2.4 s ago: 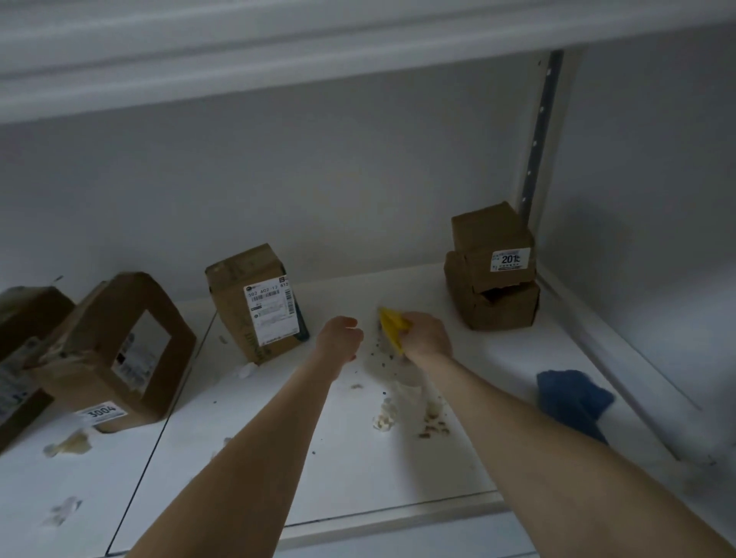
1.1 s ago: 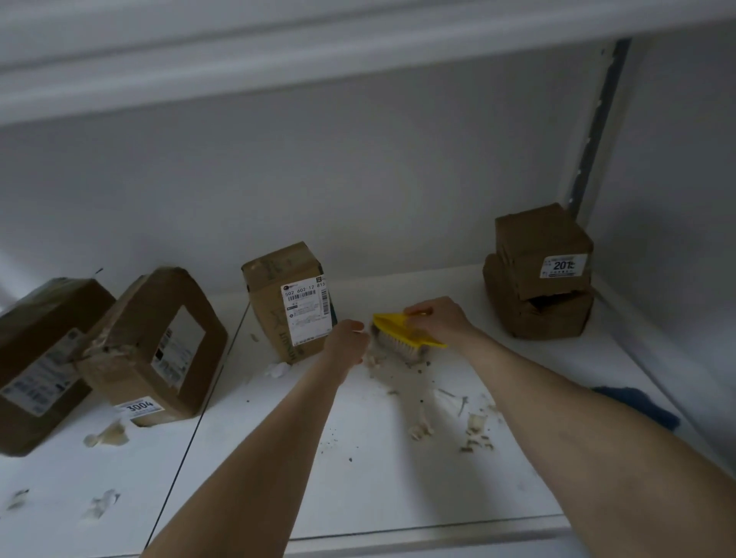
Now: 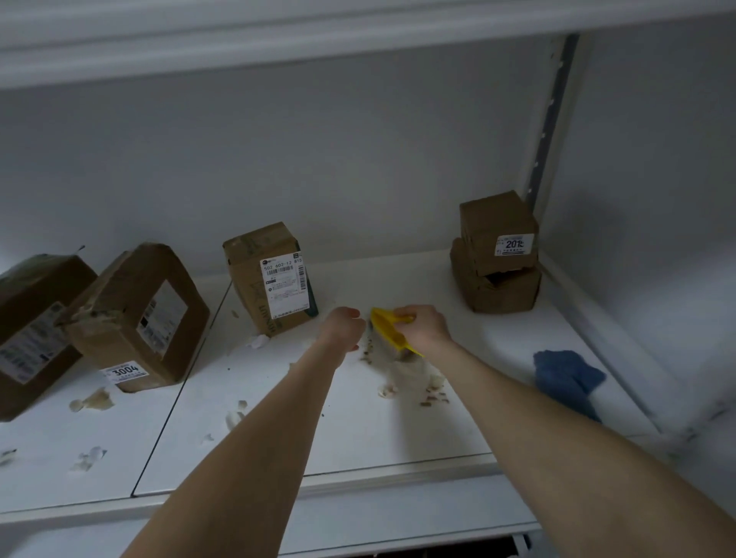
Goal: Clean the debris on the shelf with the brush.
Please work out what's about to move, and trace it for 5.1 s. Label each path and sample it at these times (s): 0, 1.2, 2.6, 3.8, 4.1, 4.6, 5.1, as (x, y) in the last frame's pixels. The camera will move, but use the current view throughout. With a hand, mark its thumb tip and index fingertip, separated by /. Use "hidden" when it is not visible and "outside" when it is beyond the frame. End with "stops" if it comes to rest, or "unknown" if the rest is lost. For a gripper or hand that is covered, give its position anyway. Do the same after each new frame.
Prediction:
yellow scrub brush: (390, 330) (491, 351) (452, 375) (426, 362) (483, 359) (469, 349) (442, 362)
pile of paper scraps and crumbs: (414, 388) (414, 388) (422, 390) (393, 392) (384, 393) stops
left hand: (358, 324)/(356, 312) (407, 345)/(409, 330) (429, 357)/(430, 338) (367, 375)/(371, 356) (364, 362)/(370, 345) (360, 364)/(367, 347) (359, 368)/(365, 352)
right hand: (399, 319)/(394, 309) (500, 346)/(505, 341) (455, 369)/(464, 367) (427, 374)/(439, 364) (484, 352)/(501, 356) (471, 352)/(485, 349) (447, 362)/(455, 354)

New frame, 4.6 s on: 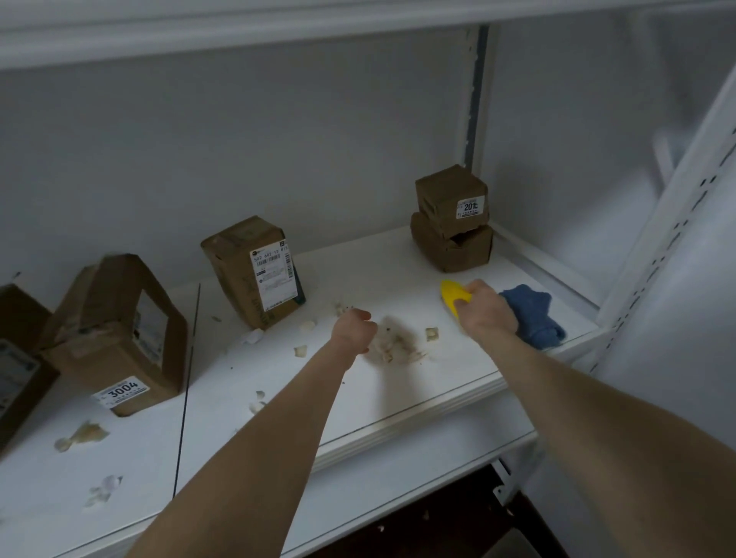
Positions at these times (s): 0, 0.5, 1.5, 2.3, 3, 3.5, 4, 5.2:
yellow scrub brush: (454, 298) (435, 313) (458, 286) (477, 308) (477, 308) (455, 295) (409, 324) (332, 298)
pile of paper scraps and crumbs: (394, 347) (394, 347) (394, 347) (394, 347) (394, 347) (394, 347) (390, 350) (373, 360)
small square tan scrap: (431, 334) (431, 334) (431, 334) (428, 333) (407, 326) hidden hidden hidden
left hand: (368, 328)/(367, 315) (368, 332)/(366, 320) (384, 333)/(386, 320) (360, 335)/(361, 327) (370, 334)/(370, 326) (366, 344)/(367, 342) (363, 353)/(366, 351) (265, 313)/(268, 324)
right hand: (460, 297)/(468, 293) (443, 309)/(446, 302) (455, 285)/(464, 273) (435, 330)/(441, 328) (411, 326)/(412, 325) (462, 300)/(479, 283) (417, 321)/(426, 320) (347, 304)/(358, 313)

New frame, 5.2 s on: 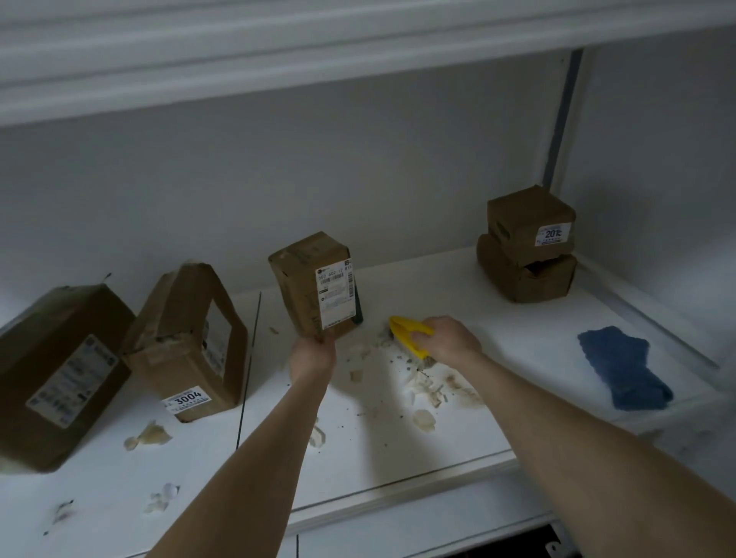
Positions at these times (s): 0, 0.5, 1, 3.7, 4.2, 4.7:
yellow scrub brush: (411, 338) (385, 316) (385, 316) (269, 312) (327, 289) (269, 337)
small upright cardboard box with white shipping label: (316, 286) (316, 289) (406, 246) (465, 259) stops
left hand: (325, 333)/(327, 345) (271, 268)/(254, 281) (382, 225)/(387, 228) (256, 334)/(267, 337) (264, 321)/(267, 319) (299, 328)/(307, 329)
right hand: (410, 332)/(420, 341) (325, 249)/(339, 254) (430, 220)/(434, 223) (272, 311)/(283, 317) (358, 286)/(365, 293) (312, 323)/(321, 338)

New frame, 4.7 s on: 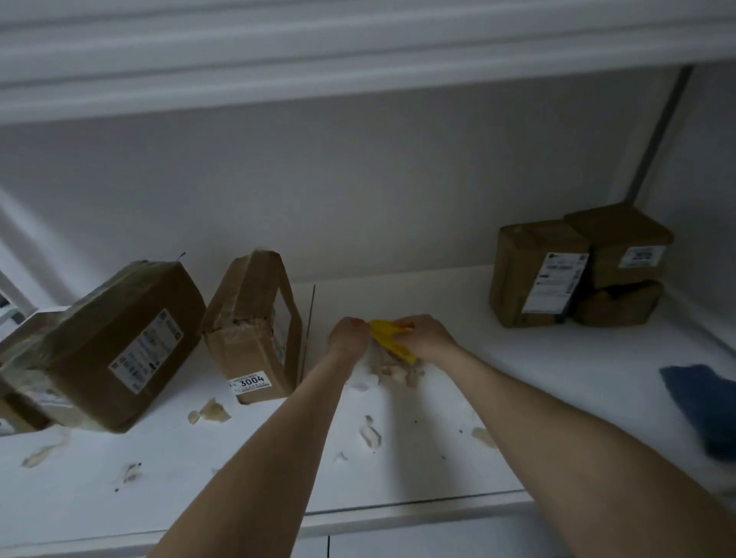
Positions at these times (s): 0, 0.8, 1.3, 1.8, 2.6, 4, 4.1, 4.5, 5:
yellow scrub brush: (391, 339) (467, 331) (430, 359) (541, 370) (535, 370) (483, 398) (491, 397) (471, 376) (347, 361)
pile of paper scraps and crumbs: (484, 410) (484, 410) (484, 410) (484, 410) (484, 410) (462, 422) (460, 422) (418, 406) (418, 406)
left hand: (362, 327)/(367, 328) (396, 346)/(398, 355) (411, 360)/(415, 373) (459, 376)/(468, 390) (447, 386)/(454, 394) (441, 383)/(446, 391) (438, 379)/(440, 386) (420, 377)/(428, 378) (356, 354)/(355, 367)
right hand: (378, 324)/(383, 340) (463, 322)/(469, 322) (431, 357)/(433, 350) (542, 370)/(540, 357) (537, 372)/(539, 361) (493, 387)/(490, 383) (500, 380)/(497, 373) (485, 362)/(476, 360) (353, 356)/(343, 360)

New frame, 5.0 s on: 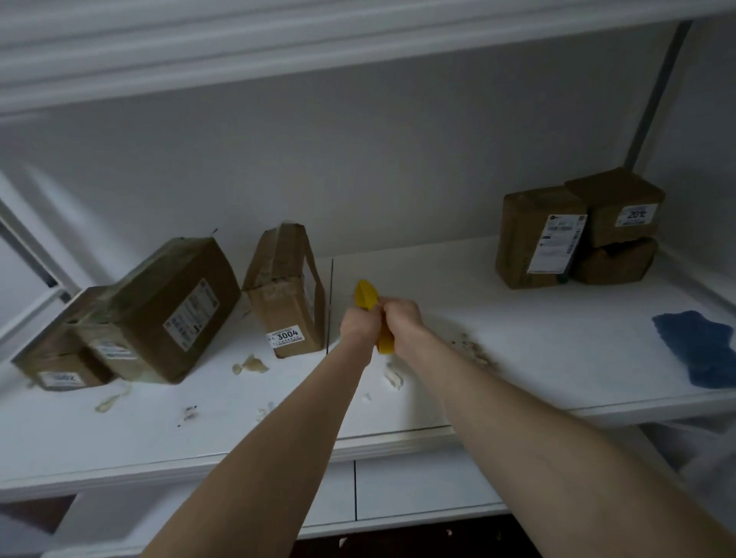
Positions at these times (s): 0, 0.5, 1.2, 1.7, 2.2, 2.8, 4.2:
yellow scrub brush: (371, 308) (340, 302) (341, 286) (394, 319) (395, 309) (358, 330) (357, 331)
left hand: (378, 306)/(377, 319) (335, 316)/(334, 319) (339, 308)/(335, 299) (379, 318)/(385, 328) (381, 310)/(388, 323) (349, 336)/(356, 354) (358, 343)/(356, 361)
right hand: (376, 309)/(367, 312) (413, 317)/(403, 305) (427, 308)/(419, 300) (430, 302)/(420, 294) (452, 310)/(442, 301) (438, 315)/(431, 309) (463, 323)/(453, 315)

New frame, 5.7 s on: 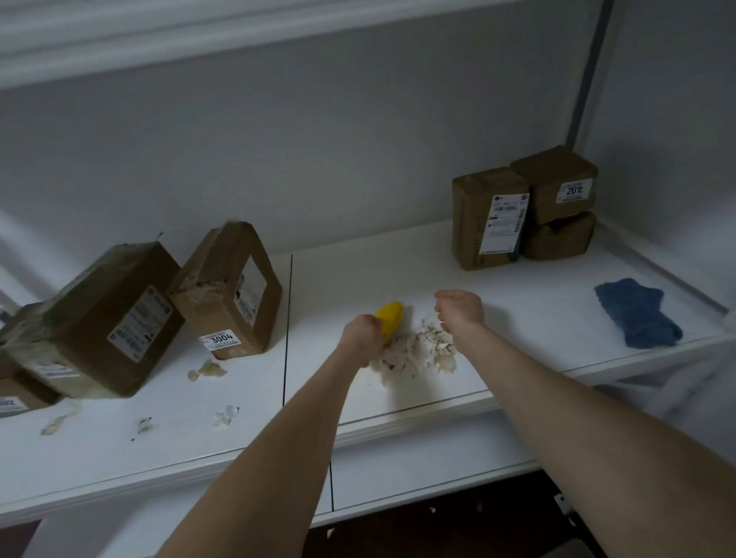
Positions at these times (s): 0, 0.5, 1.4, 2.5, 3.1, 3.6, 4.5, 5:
yellow scrub brush: (388, 321) (347, 339) (347, 293) (368, 315) (366, 321) (360, 325) (372, 327) (370, 328)
left hand: (372, 322)/(373, 335) (354, 340)/(351, 345) (342, 303)/(351, 313) (357, 320)/(361, 330) (352, 322)/(359, 336) (345, 333)/(351, 344) (365, 326)/(375, 319) (367, 328)/(370, 318)
right hand: (439, 299)/(432, 293) (439, 303)/(431, 299) (390, 313)/(396, 310) (429, 306)/(428, 308) (438, 323)/(432, 326) (438, 317)/(427, 314) (435, 321)/(433, 323) (436, 318)/(432, 321)

